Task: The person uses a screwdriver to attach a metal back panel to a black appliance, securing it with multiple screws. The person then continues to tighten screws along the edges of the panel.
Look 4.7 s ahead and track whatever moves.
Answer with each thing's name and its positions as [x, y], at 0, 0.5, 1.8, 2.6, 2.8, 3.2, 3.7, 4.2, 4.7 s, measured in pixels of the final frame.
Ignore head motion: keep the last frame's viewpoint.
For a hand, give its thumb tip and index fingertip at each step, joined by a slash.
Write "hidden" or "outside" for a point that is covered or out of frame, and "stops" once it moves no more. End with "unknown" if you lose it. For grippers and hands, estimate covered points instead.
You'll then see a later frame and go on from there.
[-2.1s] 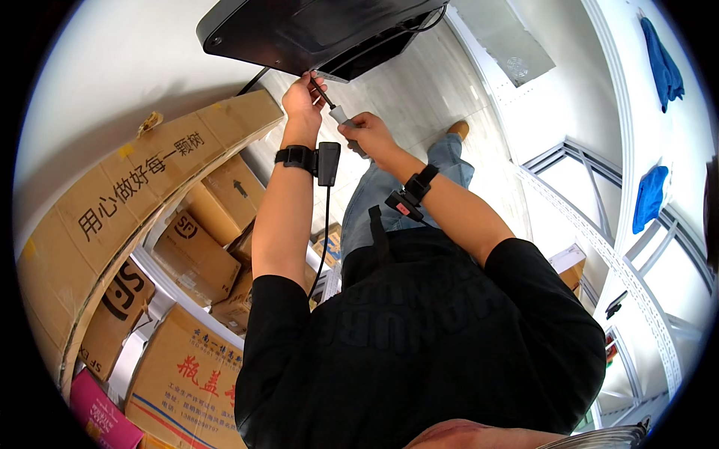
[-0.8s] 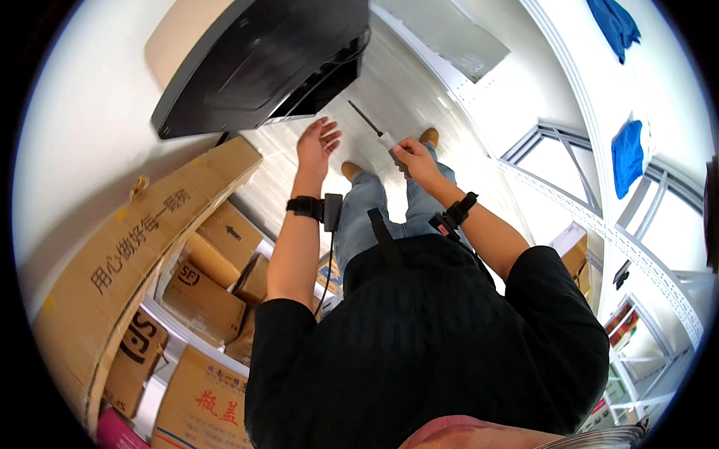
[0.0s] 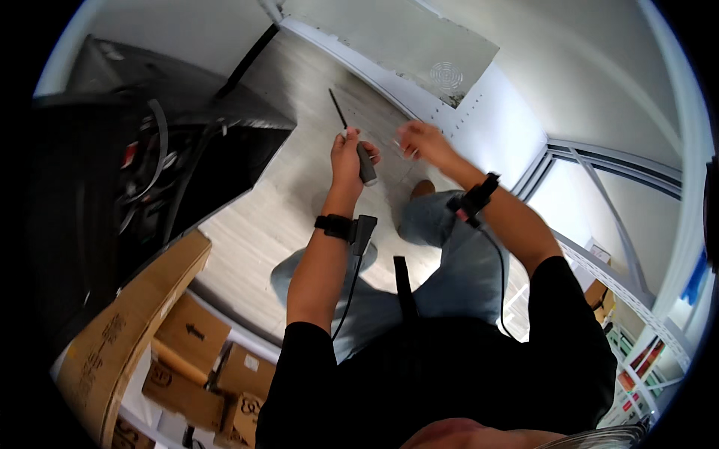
grey-handled screwdriver: [353, 139] [376, 119] [424, 90] [436, 83] [435, 84] [430, 96] [435, 92] [445, 87] [356, 63]
vented metal back panel: [393, 43] [393, 43] [393, 43] [417, 44] [417, 45] [415, 53] [419, 55] [422, 52] [420, 30]
left hand: [350, 127]/[360, 132] [388, 117]/[385, 121] [436, 91]/[437, 87] [451, 87]/[448, 78] [450, 89]/[447, 80] [445, 100]/[442, 94] [450, 97]/[447, 91] [460, 89]/[459, 85] [374, 65]/[375, 60]
right hand: [405, 132]/[398, 135] [498, 84]/[498, 89] [486, 86]/[483, 84] [486, 95]/[481, 88] [480, 94]/[475, 91] [473, 104]/[474, 111] [478, 98]/[470, 99] [491, 83]/[487, 78] [537, 15]/[528, 6]

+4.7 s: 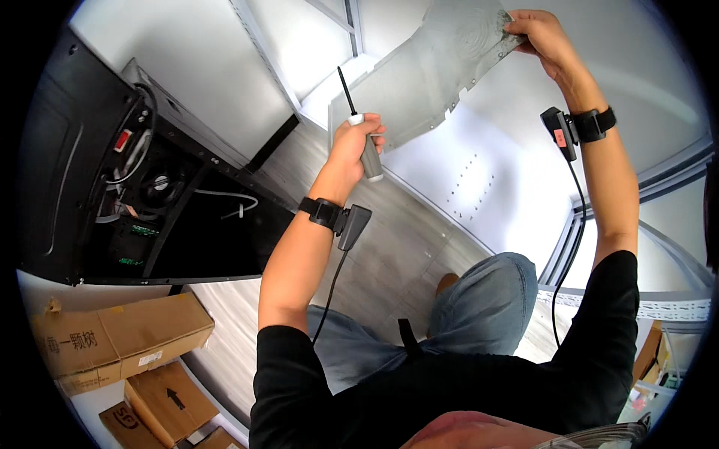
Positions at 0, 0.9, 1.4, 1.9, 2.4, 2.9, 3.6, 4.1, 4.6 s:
grey-handled screwdriver: [357, 121] [297, 161] [263, 268] [215, 316] [203, 317] [204, 315] [191, 306] [186, 295] [185, 299]
vented metal back panel: [416, 84] [376, 167] [358, 201] [267, 255] [262, 242] [268, 245] [250, 241] [245, 233] [239, 230]
left hand: [374, 122]/[376, 119] [308, 147]/[304, 142] [268, 245]/[262, 251] [211, 298]/[211, 299] [200, 297]/[202, 301] [204, 296]/[203, 298] [190, 284]/[190, 288] [186, 274]/[185, 278] [182, 278]/[181, 282]
right hand: [507, 25]/[499, 23] [466, 57]/[446, 53] [477, 39]/[456, 12] [294, 53]/[285, 28] [363, 97]/[351, 95] [341, 96]/[342, 94] [303, 106]/[306, 88] [311, 96]/[310, 81] [313, 95]/[315, 88]

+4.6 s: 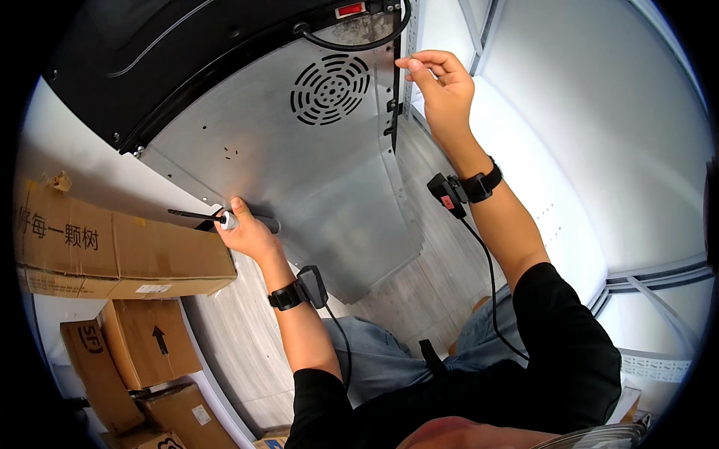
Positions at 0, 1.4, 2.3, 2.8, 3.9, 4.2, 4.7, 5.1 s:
grey-handled screwdriver: [228, 220] [228, 220] [226, 221] [234, 217] [329, 212] [450, 192] [530, 194] [551, 207]
vented metal back panel: [309, 166] [310, 162] [308, 161] [309, 164] [312, 184] stops
left hand: [234, 198]/[230, 204] [231, 196]/[231, 202] [232, 197]/[231, 204] [236, 196]/[232, 202] [345, 195]/[340, 198] [445, 178]/[455, 188] [523, 184]/[524, 190] [534, 204]/[531, 198]
right hand: [413, 63]/[414, 59] [392, 53]/[392, 46] [385, 48]/[390, 38] [386, 48]/[392, 42] [419, 85]/[421, 84] [473, 193]/[464, 198] [530, 204]/[526, 205] [549, 213]/[546, 215]

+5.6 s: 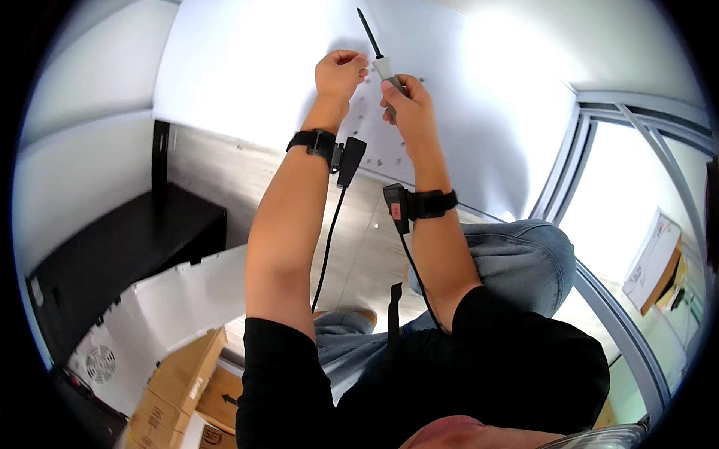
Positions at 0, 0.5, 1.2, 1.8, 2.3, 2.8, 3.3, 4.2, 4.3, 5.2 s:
grey-handled screwdriver: [384, 68] [166, 237] [135, 391] [132, 390] [127, 387] [127, 387] [128, 388] [130, 394] [129, 394] [134, 366]
vented metal back panel: [163, 317] [163, 317] [150, 336] [153, 349] [152, 356] [155, 365] [155, 374] [160, 393] [160, 394] [143, 411]
small screw: [366, 61] hidden hidden hidden hidden hidden [143, 426] hidden hidden hidden
left hand: [362, 58]/[361, 57] [155, 303]/[155, 302] [184, 332]/[183, 329] [177, 327]/[178, 323] [176, 335]/[176, 332] [146, 394]/[144, 393] [132, 402]/[134, 401] [128, 398]/[128, 399] [129, 397]/[128, 397] [134, 394]/[136, 395]
right hand: [385, 83]/[384, 86] [179, 263]/[182, 249] [136, 386]/[135, 391] [135, 386]/[134, 390] [128, 382]/[128, 388] [127, 382]/[127, 388] [127, 382]/[127, 389] [129, 388]/[128, 394] [129, 387]/[128, 393] [157, 370]/[129, 363]

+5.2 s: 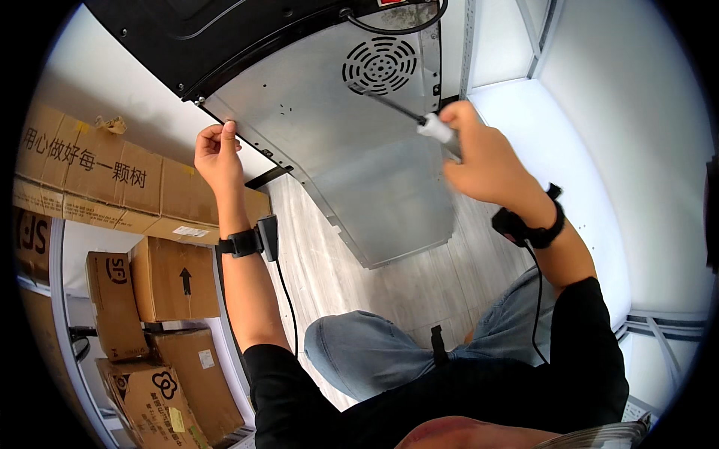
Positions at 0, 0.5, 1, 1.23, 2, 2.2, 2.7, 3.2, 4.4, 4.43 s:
grey-handled screwdriver: [434, 127] [475, 121] [489, 96] [485, 94] [487, 95] [485, 97] [488, 88] [476, 85] [479, 92] [481, 92]
left hand: [232, 122]/[226, 126] [396, 103]/[405, 105] [439, 49]/[459, 51] [438, 48]/[456, 50] [437, 51]/[454, 51] [447, 49]/[463, 52] [451, 49]/[461, 57] [449, 46]/[457, 59] [450, 47]/[464, 57] [451, 48]/[465, 58]
right hand: [450, 157]/[451, 123] [495, 159]/[501, 130] [509, 157]/[518, 123] [502, 155]/[510, 123] [506, 146]/[525, 111] [499, 147]/[534, 113] [516, 139]/[547, 116] [493, 152]/[536, 115] [498, 146]/[528, 130] [499, 144]/[527, 130]

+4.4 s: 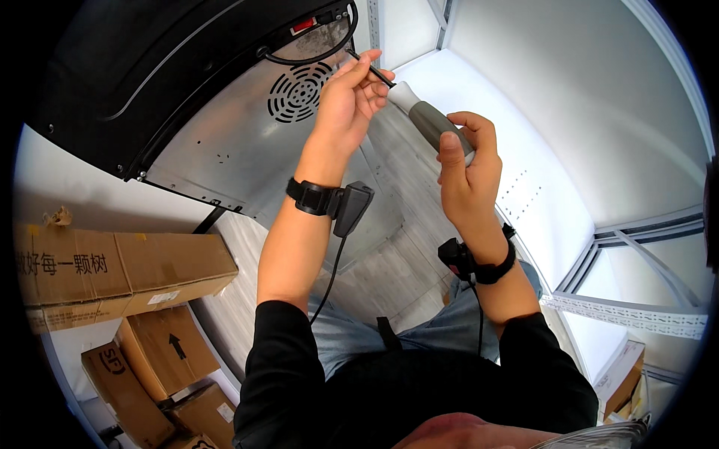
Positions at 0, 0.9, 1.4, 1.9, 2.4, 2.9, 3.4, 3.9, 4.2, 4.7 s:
grey-handled screwdriver: [402, 95] [391, 111] [396, 108] [406, 88] [403, 95] [395, 107] [391, 108] [400, 125] [338, 160] [219, 241]
left hand: [364, 55]/[379, 60] [370, 59]/[368, 78] [372, 59]/[372, 76] [363, 50]/[375, 59] [368, 53]/[376, 64] [371, 54]/[376, 56] [373, 53]/[372, 54] [371, 55]/[372, 57] [284, 112]/[312, 106] [192, 189]/[203, 168]
right hand: [430, 141]/[453, 118] [408, 157]/[419, 140] [417, 150]/[425, 134] [448, 139]/[465, 106] [434, 138]/[468, 102] [411, 158]/[433, 138] [425, 148]/[422, 168] [444, 163]/[429, 183] [386, 189]/[378, 191] [265, 289]/[245, 269]

